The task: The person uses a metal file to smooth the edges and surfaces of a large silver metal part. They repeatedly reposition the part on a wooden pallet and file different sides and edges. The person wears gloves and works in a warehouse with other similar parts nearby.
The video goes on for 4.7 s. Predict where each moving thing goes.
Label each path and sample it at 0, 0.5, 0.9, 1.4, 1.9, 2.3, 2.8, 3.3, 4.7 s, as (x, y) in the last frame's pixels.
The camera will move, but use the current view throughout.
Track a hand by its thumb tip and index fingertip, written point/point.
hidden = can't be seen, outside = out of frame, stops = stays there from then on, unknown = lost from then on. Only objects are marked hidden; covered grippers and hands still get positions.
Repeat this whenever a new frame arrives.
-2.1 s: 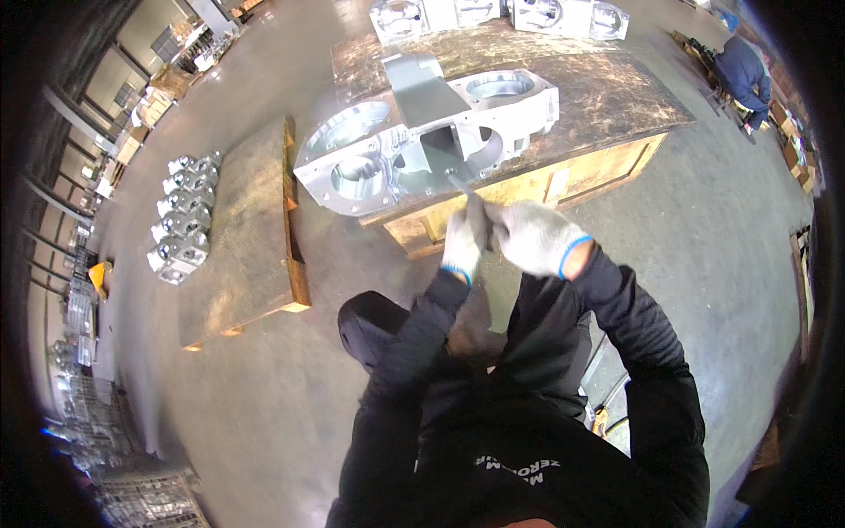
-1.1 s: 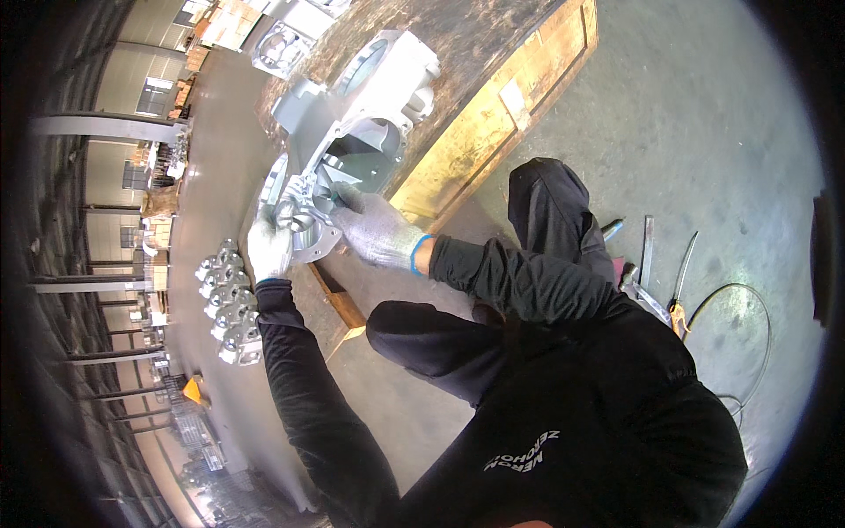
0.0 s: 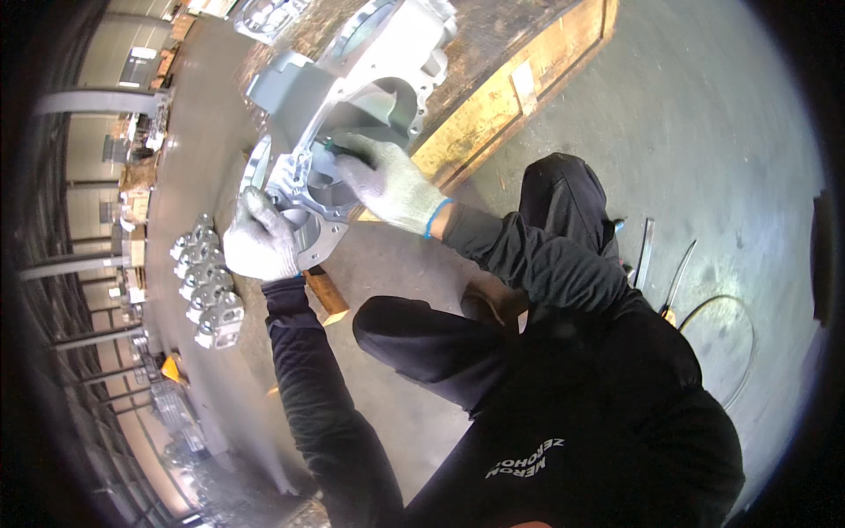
large silver metal housing: (341, 116) (342, 151) (360, 133) (370, 117) (383, 115) (386, 116) (377, 112) (353, 115) (334, 124)
metal file with green and black handle: (330, 147) (356, 150) (369, 120) (368, 102) (456, 135) (455, 99) (446, 96) (425, 100) (409, 112)
left hand: (250, 184)/(261, 200) (268, 176)/(262, 187) (321, 203)/(290, 192) (322, 188)/(293, 176) (318, 187)/(287, 174) (315, 187)/(285, 173) (308, 183)/(282, 169) (299, 173)/(280, 161) (284, 170)/(275, 179)
right hand: (339, 159)/(332, 154) (373, 168)/(368, 147) (394, 132)/(371, 117) (436, 127)/(406, 128) (516, 165)/(500, 120) (513, 129)/(506, 94) (513, 136)/(508, 99) (440, 129)/(418, 107) (433, 148)/(423, 111)

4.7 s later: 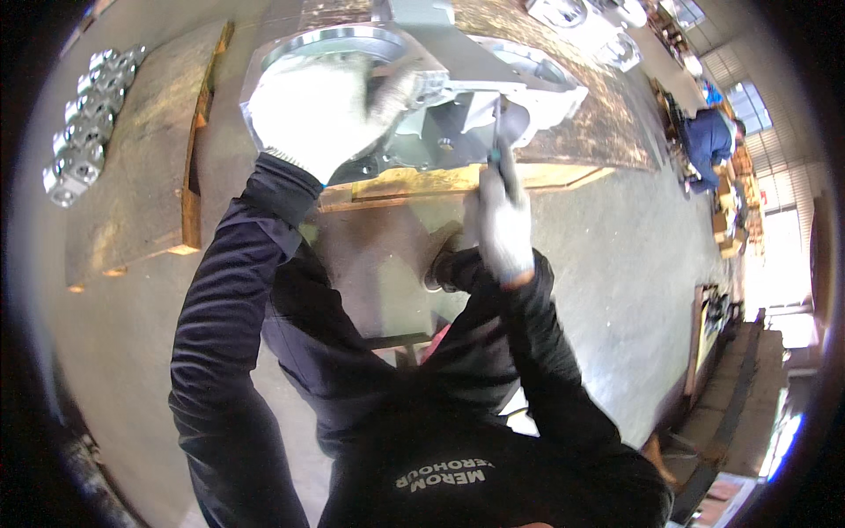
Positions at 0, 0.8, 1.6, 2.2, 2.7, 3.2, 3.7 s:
metal file with green and black handle: (496, 143) (500, 146) (492, 180) (496, 154) (501, 179) (522, 157) (511, 134)
left hand: (404, 77)/(362, 70) (394, 86)/(361, 69) (381, 83)/(367, 61) (389, 95)/(377, 50) (518, 214)/(504, 172) (553, 178)/(501, 182) (543, 165)/(501, 173)
right hand: (492, 182)/(501, 150) (495, 181)/(499, 150) (489, 198)/(492, 167) (494, 188)/(483, 160) (520, 211)/(512, 222) (538, 188)/(544, 203) (553, 182)/(544, 169)

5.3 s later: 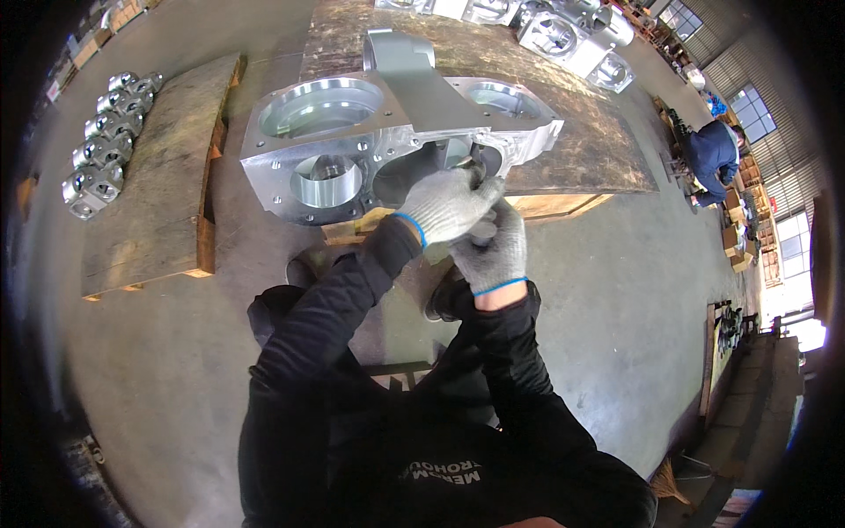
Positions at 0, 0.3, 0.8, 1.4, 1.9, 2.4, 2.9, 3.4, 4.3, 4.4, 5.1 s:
large silver metal housing: (403, 132) (403, 132) (406, 130) (421, 142) stops
metal file with green and black handle: (475, 161) (477, 163) (483, 178) (490, 181) (485, 163) (491, 175) (481, 173) (475, 175) (499, 215) (498, 207) (483, 163)
left hand: (515, 186)/(485, 204) (505, 188)/(477, 201) (398, 137)/(365, 128) (404, 123)/(400, 98) (407, 115)/(399, 92) (413, 117)/(398, 95) (412, 121)/(393, 99) (417, 122)/(396, 99) (419, 125)/(389, 106) stops
right hand: (474, 223)/(471, 201) (491, 214)/(476, 203) (484, 182)/(482, 195) (498, 188)/(488, 190) (497, 182)/(487, 187) (498, 200)/(489, 203) (484, 197)/(474, 207) (482, 207)/(475, 221) (522, 233)/(508, 216) (522, 230)/(512, 210) (485, 216)/(481, 191)

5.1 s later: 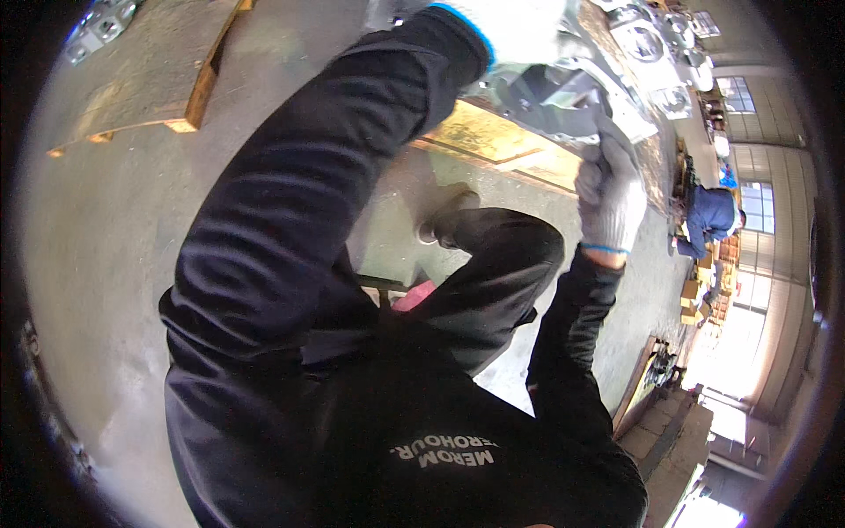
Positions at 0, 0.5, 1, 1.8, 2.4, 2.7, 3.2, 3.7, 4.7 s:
large silver metal housing: (528, 59) (527, 62) (545, 45) (559, 52) (516, 47) (499, 42) (524, 42) (536, 49) (545, 48)
metal file with green and black handle: (603, 112) (582, 137) (589, 127) (532, 167) (459, 109) (485, 73) (514, 68) (494, 83) (496, 88)
left hand: (569, 50)/(529, 15) (573, 56)/(530, 18) (583, 62)/(533, 17) (545, 35)/outside outside outside outside (506, 11)/outside (524, 19)/outside
right hand: (583, 159)/(585, 134) (592, 152)/(579, 137) (568, 153)/(564, 130) (517, 209)/(532, 182) (465, 144)/(440, 127) (484, 102)/(458, 75) (499, 92)/(492, 66) (488, 121)/(477, 87) (510, 124)/(499, 103)

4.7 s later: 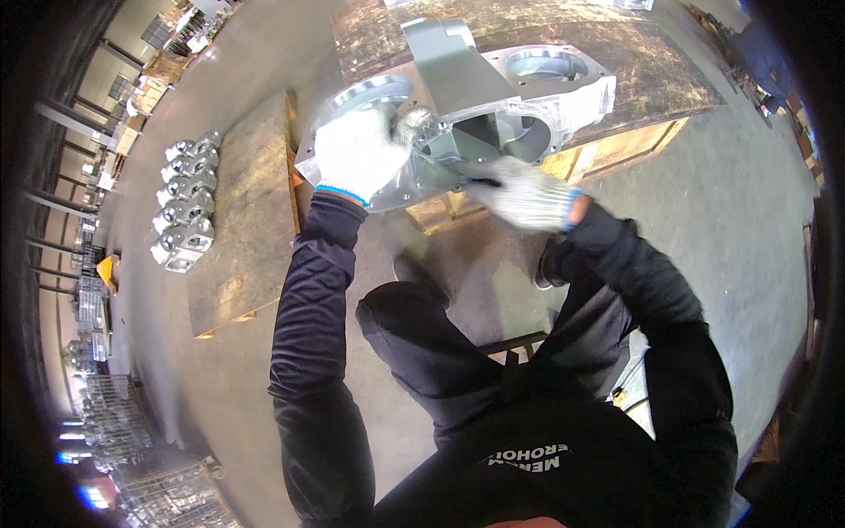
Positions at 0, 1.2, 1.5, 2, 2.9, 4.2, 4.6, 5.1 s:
large silver metal housing: (459, 112) (463, 113) (457, 114) (460, 113) (462, 112) (434, 109) (428, 104) (439, 109)
metal file with green and black handle: (457, 173) (453, 165) (476, 182) (450, 173) (463, 181) (441, 159) (468, 161) (457, 140)
left hand: (421, 116)/(399, 103) (414, 114)/(404, 91) (413, 112)/(402, 90) (406, 113)/(391, 107) (407, 111)/(386, 112) (344, 106)/(327, 112) (339, 107)/(317, 111) (356, 111)/(347, 119)
right hand: (485, 191)/(470, 179) (487, 192)/(472, 174) (490, 195)/(471, 175) (481, 200)/(466, 181) (471, 199)/(460, 193) (439, 189)/(425, 195) (462, 191)/(470, 208) (460, 184)/(462, 186)

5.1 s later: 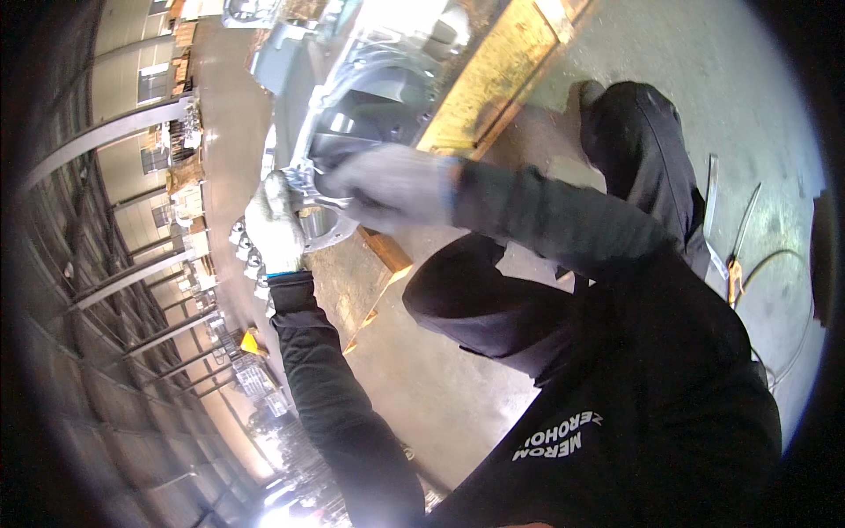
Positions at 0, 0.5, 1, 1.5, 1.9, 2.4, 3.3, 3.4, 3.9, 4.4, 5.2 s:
large silver metal housing: (341, 103) (342, 105) (343, 96) (341, 110) (349, 117) (352, 115) (348, 125) stops
metal file with green and black handle: (321, 170) (353, 169) (338, 171) (367, 172) (388, 200) (401, 224) (323, 188) (348, 198) (336, 189) (352, 186) (360, 205)
left hand: (273, 179)/(281, 179) (272, 174)/(258, 173) (391, 190)/(388, 166) (370, 173)/(401, 145) (339, 230)/(304, 228) (303, 195)/(277, 195) (377, 212)/(363, 193) (405, 220)/(376, 200) (411, 215)/(384, 193) (392, 199)/(389, 185) (399, 226)/(395, 202)
right hand: (356, 202)/(360, 201) (371, 197)/(361, 196) (362, 188)/(336, 184) (396, 181)/(400, 199) (409, 212)/(400, 214) (424, 241)/(401, 231) (350, 228)/(335, 209) (365, 228)/(347, 217) (371, 221)/(354, 220) (374, 211)/(362, 210) (384, 222)/(364, 215)

